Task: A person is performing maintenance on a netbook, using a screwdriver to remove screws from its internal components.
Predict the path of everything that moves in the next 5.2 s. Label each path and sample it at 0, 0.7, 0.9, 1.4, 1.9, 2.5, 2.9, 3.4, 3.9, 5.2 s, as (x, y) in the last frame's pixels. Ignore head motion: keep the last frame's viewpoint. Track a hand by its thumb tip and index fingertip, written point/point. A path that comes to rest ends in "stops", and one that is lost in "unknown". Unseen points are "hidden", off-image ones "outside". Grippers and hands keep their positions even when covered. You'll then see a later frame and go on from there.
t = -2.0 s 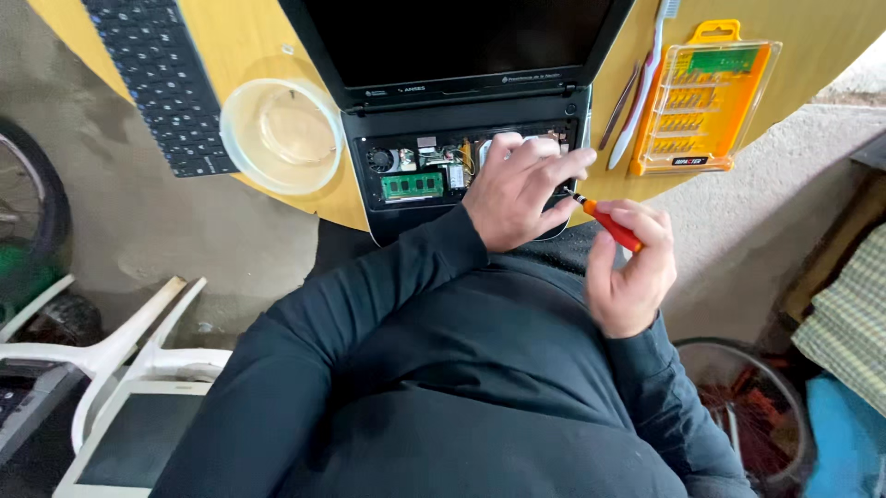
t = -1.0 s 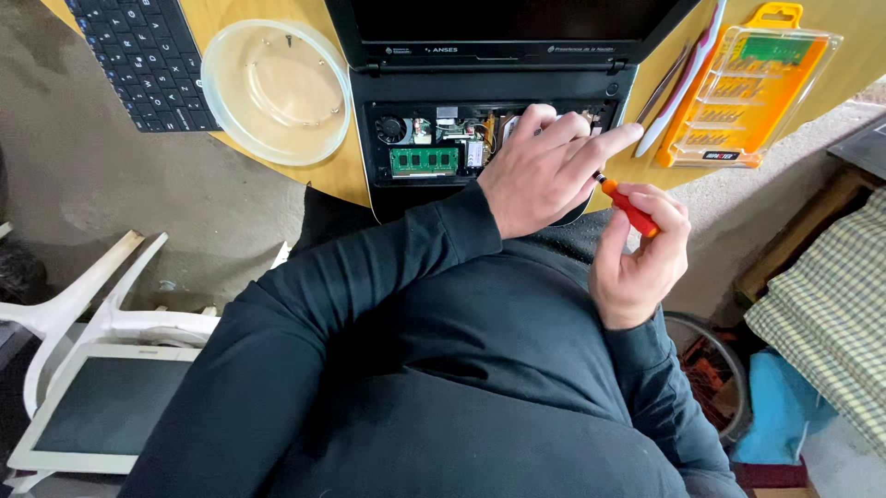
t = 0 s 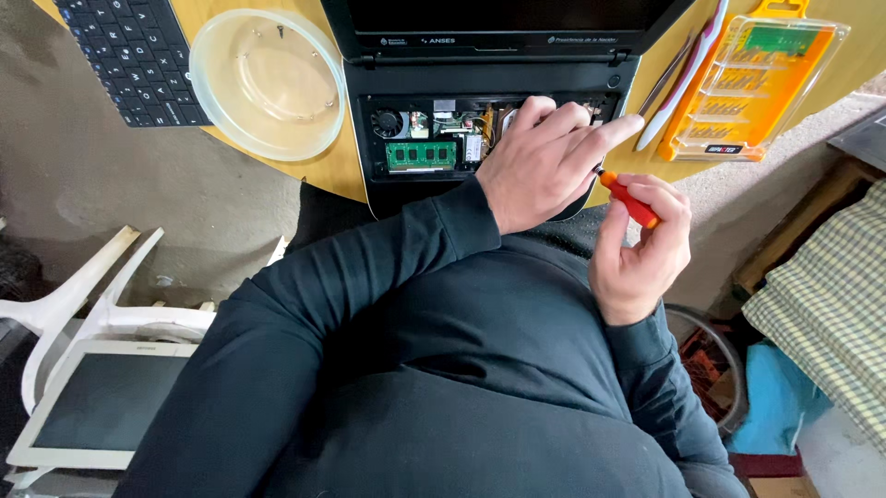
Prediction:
orange and red screwdriver: (630, 201) (628, 196) (628, 196) (625, 198) (623, 194) (611, 199) (611, 197) (609, 188) stops
right hand: (621, 196)/(638, 186) (620, 206)/(644, 186) (629, 209)/(652, 193) (605, 201)/(646, 198) (612, 200)/(653, 196) (618, 200)/(614, 202) (608, 197)/(619, 195) (592, 204)/(623, 174) (613, 194)/(621, 192) (621, 206)/(625, 200)

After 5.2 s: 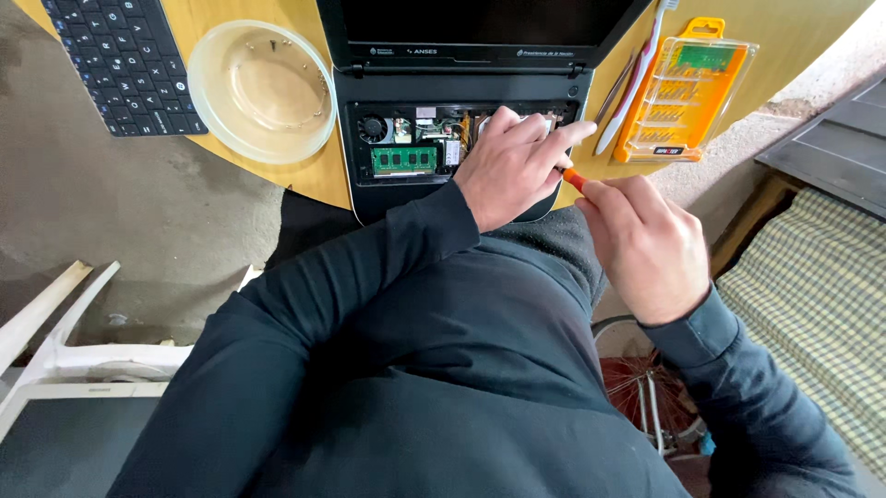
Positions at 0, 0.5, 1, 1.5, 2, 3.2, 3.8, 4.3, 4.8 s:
orange and red screwdriver: (579, 183) (577, 182) (601, 256) (594, 217) (585, 190) (591, 189) (588, 210) (583, 192) (610, 175)
left hand: (560, 165)/(591, 122) (556, 167)/(591, 120) (560, 232)/(562, 214) (355, 204)/(351, 220) (365, 191)/(350, 163) (389, 214)/(377, 195) (374, 201)/(362, 179) (368, 199)/(360, 175) (376, 192)/(354, 169)
right hand: (591, 198)/(594, 192) (584, 196)/(588, 190) (604, 255)/(618, 271) (569, 220)/(569, 200) (548, 194)/(564, 186) (552, 198)/(567, 187) (553, 227)/(570, 217) (563, 191)/(577, 185) (597, 163)/(606, 169)

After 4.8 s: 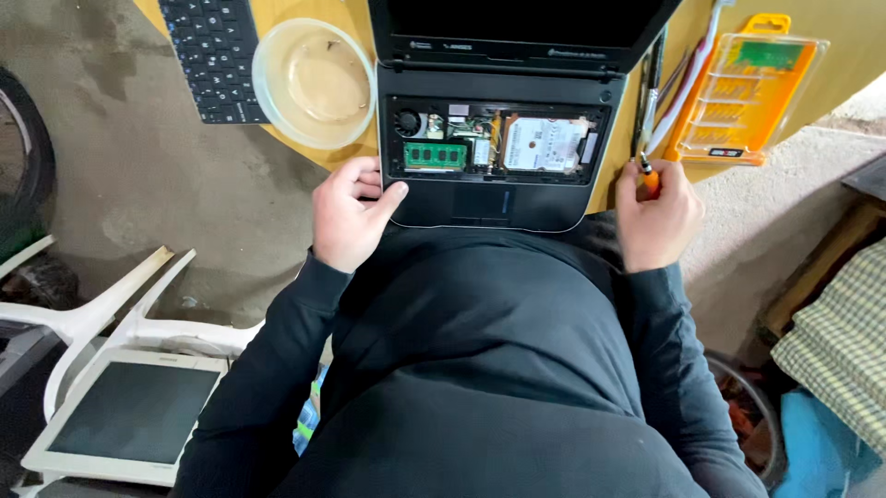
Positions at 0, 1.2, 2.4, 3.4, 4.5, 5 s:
orange and red screwdriver: (647, 180) (621, 186) (614, 188) (614, 182) (613, 195) (612, 203)
left hand: (405, 186)/(386, 164) (406, 206)/(392, 183) (404, 197)/(390, 169) (403, 208)/(389, 173) (399, 194)/(378, 158) (399, 203)/(380, 170)
right hand: (633, 168)/(643, 173) (593, 186)/(590, 188) (588, 185)/(594, 183) (581, 186)/(592, 185) (575, 192)/(590, 198) (574, 206)/(588, 200)

